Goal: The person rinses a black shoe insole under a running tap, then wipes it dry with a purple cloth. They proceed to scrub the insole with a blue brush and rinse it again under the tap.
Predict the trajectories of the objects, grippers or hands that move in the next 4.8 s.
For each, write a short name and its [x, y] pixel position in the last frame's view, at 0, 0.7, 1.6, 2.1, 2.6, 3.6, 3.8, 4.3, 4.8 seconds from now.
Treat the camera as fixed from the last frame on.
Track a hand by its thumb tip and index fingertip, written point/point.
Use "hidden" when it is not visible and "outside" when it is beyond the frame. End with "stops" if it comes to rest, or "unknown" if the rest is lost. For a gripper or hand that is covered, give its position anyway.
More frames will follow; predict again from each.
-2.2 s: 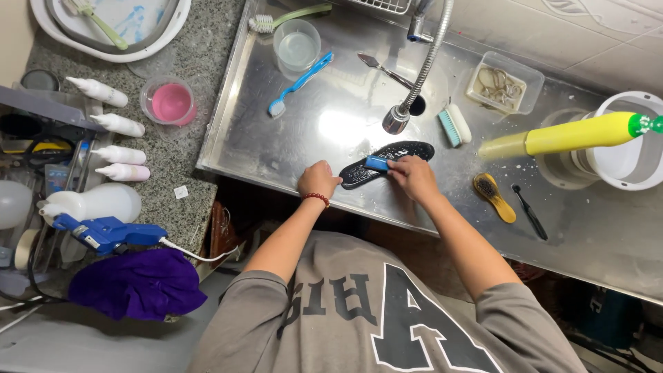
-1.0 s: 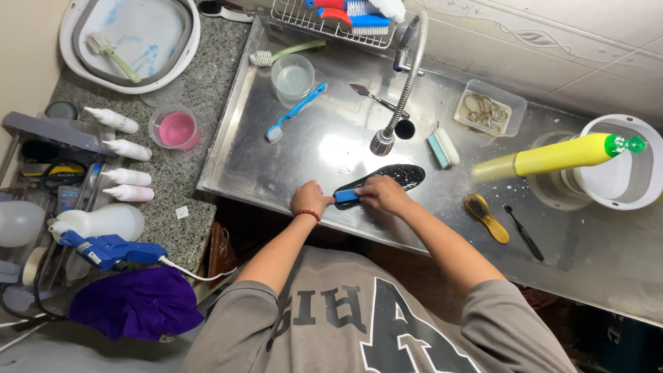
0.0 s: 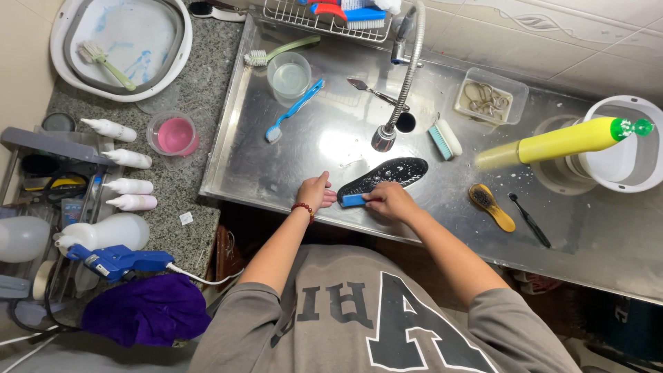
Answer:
blue scrub brush with red handle: [355, 200] [345, 198] [349, 197] [349, 201] [345, 197] [355, 199] [350, 206] [370, 188] [390, 166]
left hand: [325, 172]/[330, 185] [322, 166]/[330, 181] [316, 165]/[331, 182] [329, 174]/[331, 183] [318, 167]/[329, 181] [319, 165]/[329, 179] [334, 178]/[331, 181] [341, 192]/[333, 185] [343, 198]/[341, 193]
right hand: [364, 208]/[361, 200] [357, 205]/[358, 198] [364, 202]/[365, 194] [367, 205]/[366, 199] [357, 208]/[357, 201] [362, 211]/[362, 202] [364, 212]/[363, 203] [385, 195]/[388, 187] [385, 186]/[387, 178]

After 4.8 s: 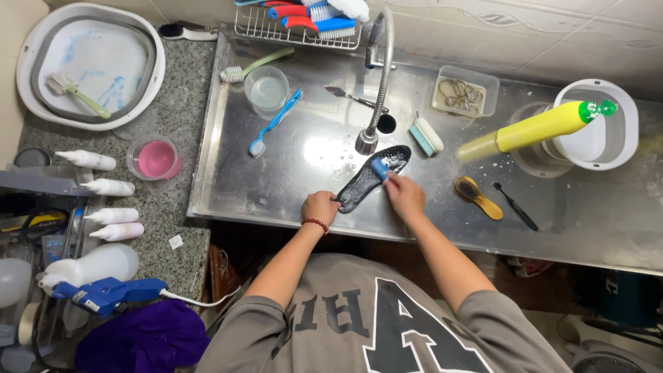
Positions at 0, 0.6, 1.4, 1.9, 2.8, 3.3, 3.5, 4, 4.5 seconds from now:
black shoe insole: [373, 177] [350, 187] stops
blue scrub brush with red handle: [380, 169] [396, 165] [338, 192] [350, 181] [349, 200] [355, 188] [372, 191] [365, 175] [371, 175]
left hand: [338, 205]/[335, 200] [324, 199]/[324, 196] [313, 210]/[312, 206] [313, 207]/[311, 206] [330, 224]/[322, 191] stops
right hand: [377, 189]/[378, 180] [394, 178]/[400, 170] [354, 192]/[357, 182] [363, 184]/[365, 174] [362, 209]/[360, 199] [373, 192]/[369, 184] [380, 201]/[374, 193] [378, 181]/[379, 173] [374, 189]/[373, 179]

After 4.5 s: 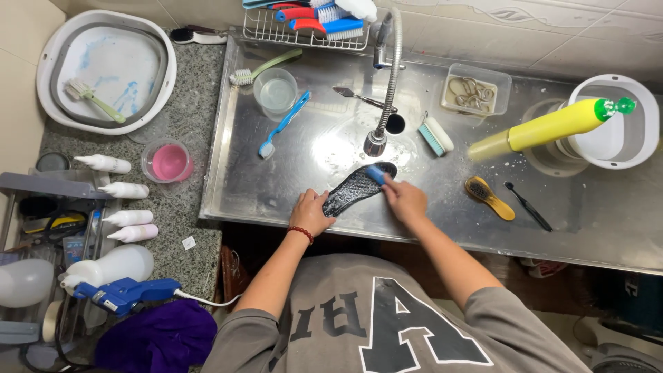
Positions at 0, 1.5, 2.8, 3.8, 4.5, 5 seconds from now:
blue scrub brush with red handle: [376, 176] [387, 170] [396, 170] [388, 175] [382, 172] [352, 192]
right hand: [379, 190]/[378, 181] [383, 185]/[383, 175] [398, 181]/[397, 171] [390, 185]/[388, 176] [378, 189]/[378, 178] [364, 202]/[361, 190]

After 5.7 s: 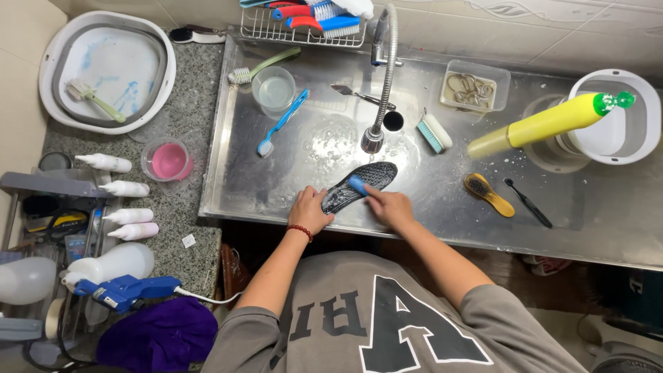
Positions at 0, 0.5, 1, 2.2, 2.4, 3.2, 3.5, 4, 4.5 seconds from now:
blue scrub brush with red handle: [358, 185] [385, 169] [401, 163] [394, 181] [385, 192] [351, 186] [338, 188] [373, 173] [385, 160]
right hand: [368, 201]/[366, 187] [384, 189]/[383, 176] [393, 180]/[391, 170] [395, 201]/[392, 190] [397, 205]/[394, 194] [364, 195]/[359, 185] [354, 196]/[349, 185] [379, 187]/[376, 178] [396, 168]/[390, 160]

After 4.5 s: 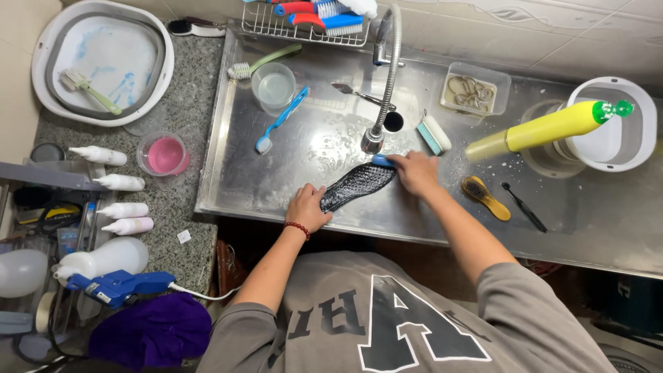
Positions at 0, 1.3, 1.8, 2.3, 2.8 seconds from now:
blue scrub brush with red handle: [383, 162] [379, 167] [377, 178] [381, 166] [400, 160]
right hand: [394, 170]/[388, 161] [387, 183]/[379, 172] [387, 192]/[384, 182] [387, 183]/[385, 172] [398, 177]/[399, 164]

